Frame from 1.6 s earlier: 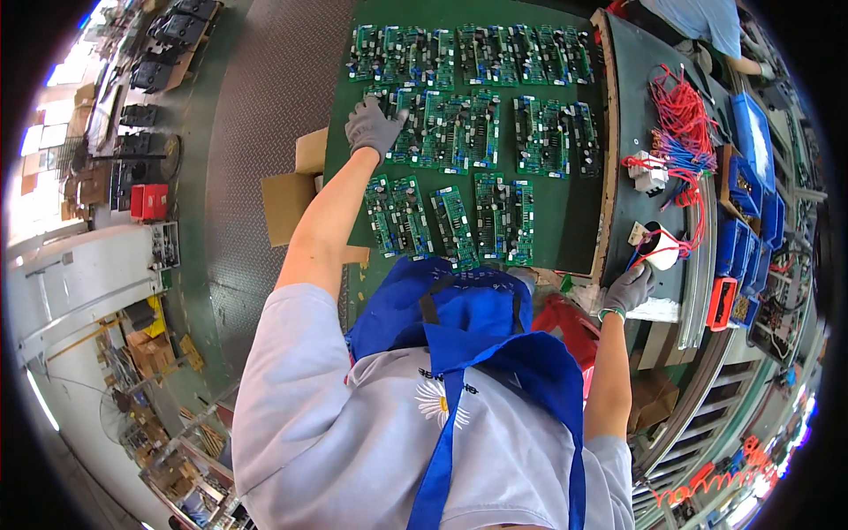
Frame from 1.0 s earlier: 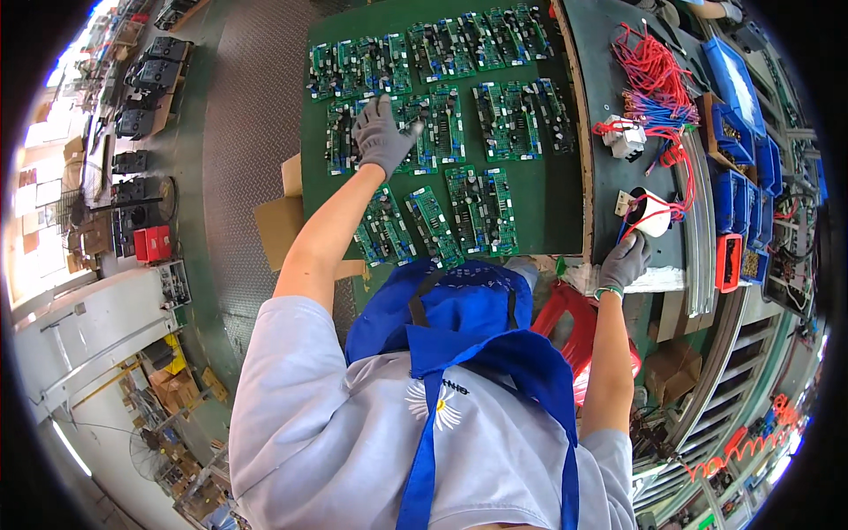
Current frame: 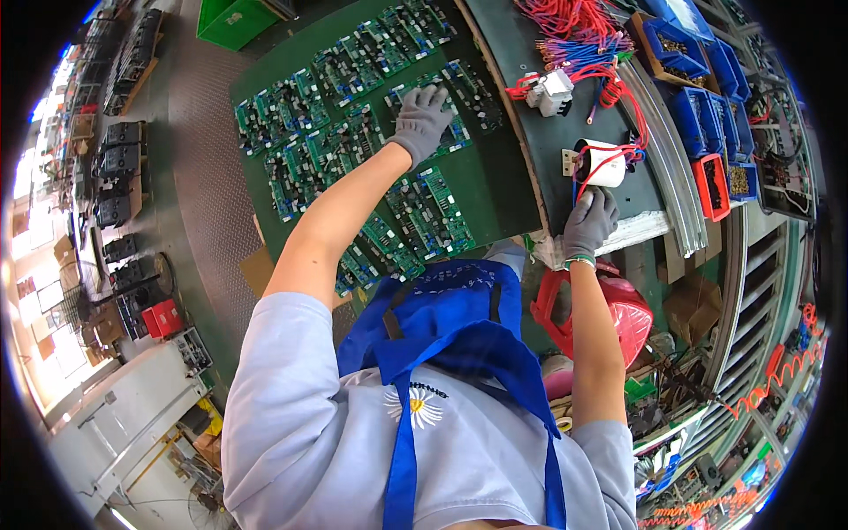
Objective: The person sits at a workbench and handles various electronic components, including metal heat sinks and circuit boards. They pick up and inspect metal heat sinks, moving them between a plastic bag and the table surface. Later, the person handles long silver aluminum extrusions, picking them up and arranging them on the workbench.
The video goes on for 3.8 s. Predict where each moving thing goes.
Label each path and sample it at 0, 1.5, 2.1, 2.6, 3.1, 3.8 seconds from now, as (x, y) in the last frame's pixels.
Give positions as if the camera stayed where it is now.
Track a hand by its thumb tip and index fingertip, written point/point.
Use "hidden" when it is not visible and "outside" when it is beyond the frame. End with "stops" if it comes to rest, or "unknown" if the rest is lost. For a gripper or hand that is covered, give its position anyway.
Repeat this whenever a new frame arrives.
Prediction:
left hand: (435, 119)/(450, 107) (395, 55)/(358, 42) (348, 88)/(315, 81) (336, 96)/(322, 93) (314, 102)/(291, 105) (263, 135)/(256, 139)
right hand: (588, 193)/(594, 187) (591, 199)/(601, 194) (598, 197)/(609, 193) (599, 195)/(610, 192) (601, 194)/(612, 190) (589, 197)/(597, 191)

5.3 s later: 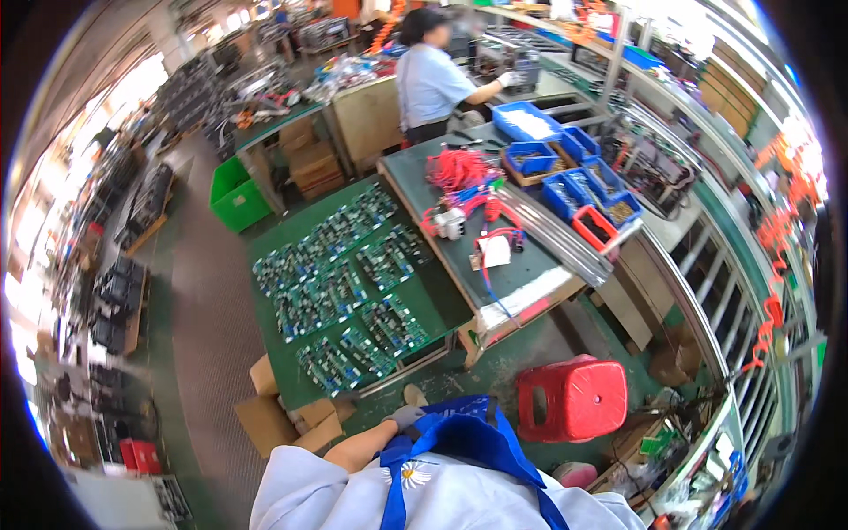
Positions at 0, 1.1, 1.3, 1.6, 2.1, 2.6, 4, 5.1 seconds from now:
white cylindrical component with wires: (494, 250) (494, 250) (494, 250) (494, 250) (494, 250) (494, 250) (445, 168) (454, 182)
bunch of silver aluminum extrusions: (556, 235) (556, 235) (556, 235) (556, 235) (556, 235) (556, 235) (556, 235) (519, 259)
left hand: (428, 418)/(429, 415) (430, 402)/(426, 399) (417, 354)/(415, 347) (432, 304)/(433, 299) (482, 371)/(484, 367) (487, 388)/(487, 382) (451, 133)/(446, 137) (535, 292)/(545, 303)
right hand: (523, 468)/(526, 468) (536, 457)/(532, 462) (532, 468)/(533, 470) (607, 460)/(608, 461) (599, 461)/(602, 461) (558, 419)/(553, 420) (629, 279)/(627, 276) (557, 302)/(547, 312)

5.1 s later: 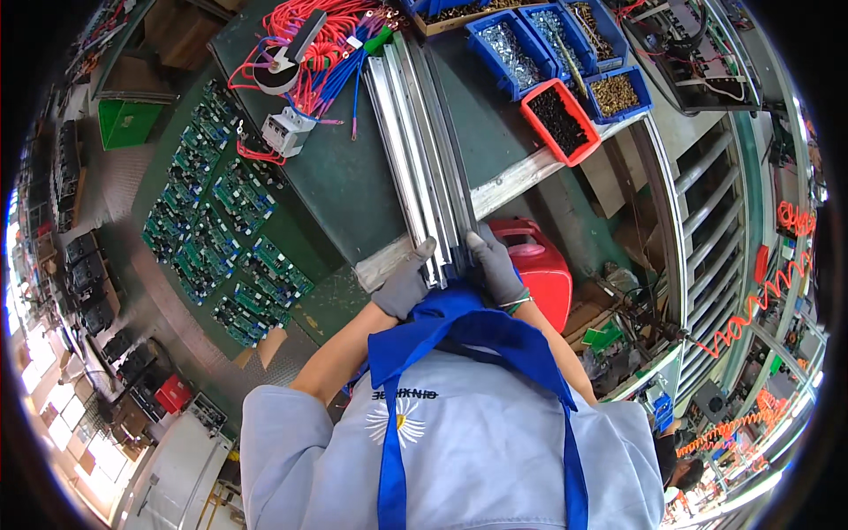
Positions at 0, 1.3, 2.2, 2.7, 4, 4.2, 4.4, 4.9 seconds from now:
bunch of silver aluminum extrusions: (421, 152) (428, 171) (421, 171) (419, 164) (412, 153) (413, 160) (411, 158) (409, 152)
silver aluminum extrusion: hidden (490, 147) (514, 131) (524, 132) stops
silver aluminum extrusion: hidden hidden (480, 153) (474, 150) (512, 145) stops
left hand: (431, 239)/(454, 236) (398, 236)/(378, 225) (410, 245)/(396, 227) (435, 255)/(426, 234) (478, 254)/(490, 226) (462, 262)/(468, 238) (457, 264)/(462, 241) (466, 256)/(483, 226)
right hand: (473, 235)/(460, 238) (516, 226)/(507, 229) (546, 216)/(557, 197) (489, 237)/(486, 238) (485, 235)/(476, 234) (469, 250)/(464, 241) (478, 247)/(473, 241) (499, 236)/(495, 235)

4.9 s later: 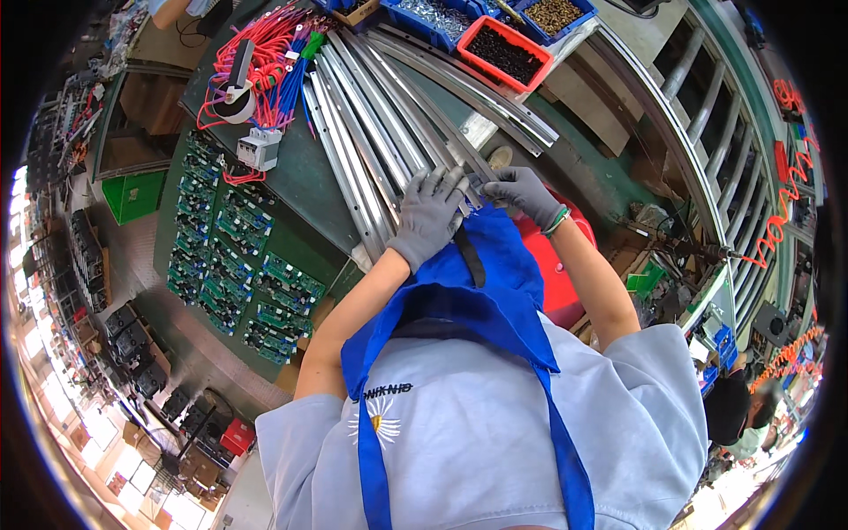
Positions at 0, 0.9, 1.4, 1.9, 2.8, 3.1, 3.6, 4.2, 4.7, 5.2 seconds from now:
silver aluminum extrusion: (432, 111) (458, 98) (458, 98) (458, 98) hidden hidden hidden hidden hidden hidden
silver aluminum extrusion: hidden (416, 122) (414, 121) (433, 119) (454, 100) hidden hidden hidden hidden hidden
silver aluminum extrusion: hidden hidden hidden (404, 106) (404, 106) (417, 107) (421, 101) (427, 99) (438, 92) (443, 92)
left hand: (458, 216)/(465, 181) (456, 219)/(460, 189) (454, 218)/(458, 181) (456, 216)/(461, 178) (453, 218)/(456, 188) (450, 220)/(452, 195) (441, 186)/(448, 182) (472, 168)/(474, 155) (451, 192)/(451, 176) (443, 216)/(444, 194)
right hand: (486, 188)/(483, 189) (476, 193)/(466, 192) (473, 199)/(469, 196) (489, 184)/(482, 191) (495, 165)/(481, 170) (461, 166)/(461, 176) (474, 162)/(468, 173) (484, 153)/(472, 166) (521, 135)/(500, 136) (450, 201)/(460, 184)

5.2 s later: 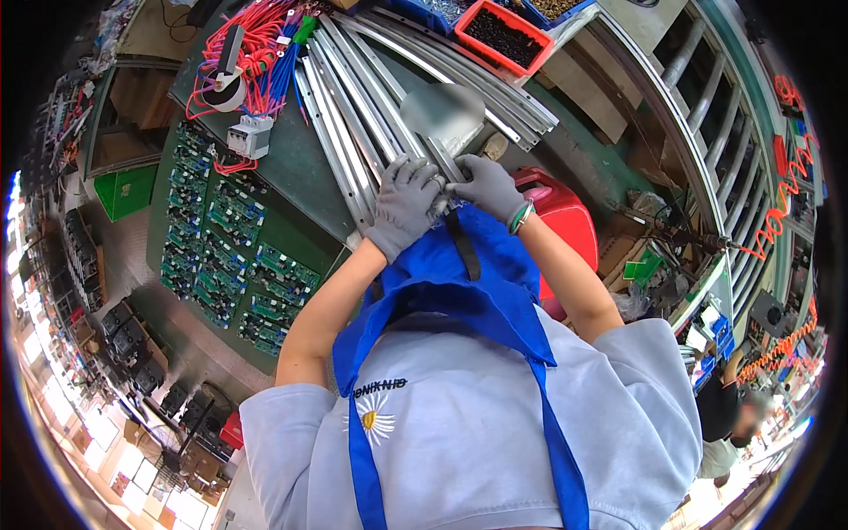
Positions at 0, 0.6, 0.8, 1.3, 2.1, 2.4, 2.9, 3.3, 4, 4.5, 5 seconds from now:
silver aluminum extrusion: (401, 99) (421, 87) (434, 81) (438, 92) hidden hidden hidden hidden hidden hidden hidden
silver aluminum extrusion: hidden hidden hidden (412, 113) (434, 87) (443, 85) (457, 55) (545, 45) hidden hidden hidden
silver aluminum extrusion: hidden hidden hidden hidden (417, 112) (430, 104) (440, 91) (441, 86) (440, 95) hidden hidden
silver aluminum extrusion: hidden hidden hidden hidden hidden hidden hidden (393, 99) (400, 101) (416, 91) (428, 92)
left hand: (441, 202)/(442, 179) (444, 207)/(443, 188) (441, 209)/(443, 190) (433, 217)/(433, 201) (453, 151)/(461, 149) (473, 140)/(474, 140) (493, 127)/(486, 131) (505, 122)/(488, 130) (438, 222)/(441, 192) (447, 228)/(442, 190) (442, 228)/(438, 200)
right hand: (448, 186)/(458, 169) (484, 166)/(491, 157) (493, 146)/(504, 129) (450, 201)/(456, 198) (491, 163)/(490, 170) (508, 137)/(514, 151) (542, 94)/(537, 113) (613, 135)/(589, 137) (441, 174)/(450, 188) (465, 156)/(478, 176) (449, 172)/(460, 163)

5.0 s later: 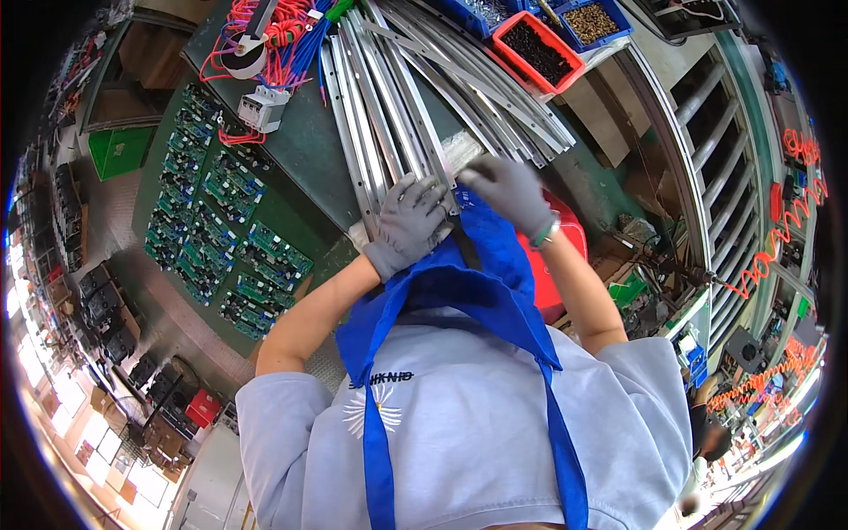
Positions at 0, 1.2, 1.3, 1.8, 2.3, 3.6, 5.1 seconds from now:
silver aluminum extrusion: hidden (442, 95) (443, 96) (479, 72) (488, 70) hidden hidden
silver aluminum extrusion: (419, 109) (429, 108) (429, 108) (434, 104) (451, 95) (455, 99) hidden
left hand: (448, 230)/(448, 202) (463, 147)/(460, 146) (463, 147)/(460, 147) (466, 143)/(466, 143) (491, 131)/(489, 130) (421, 164)/(443, 165) (419, 160)/(443, 158)
right hand: (465, 175)/(476, 168) (472, 180)/(484, 175) (471, 180)/(482, 176) (529, 134)/(541, 116) (519, 189)/(522, 187) (430, 200)/(435, 206) (523, 135)/(539, 117)

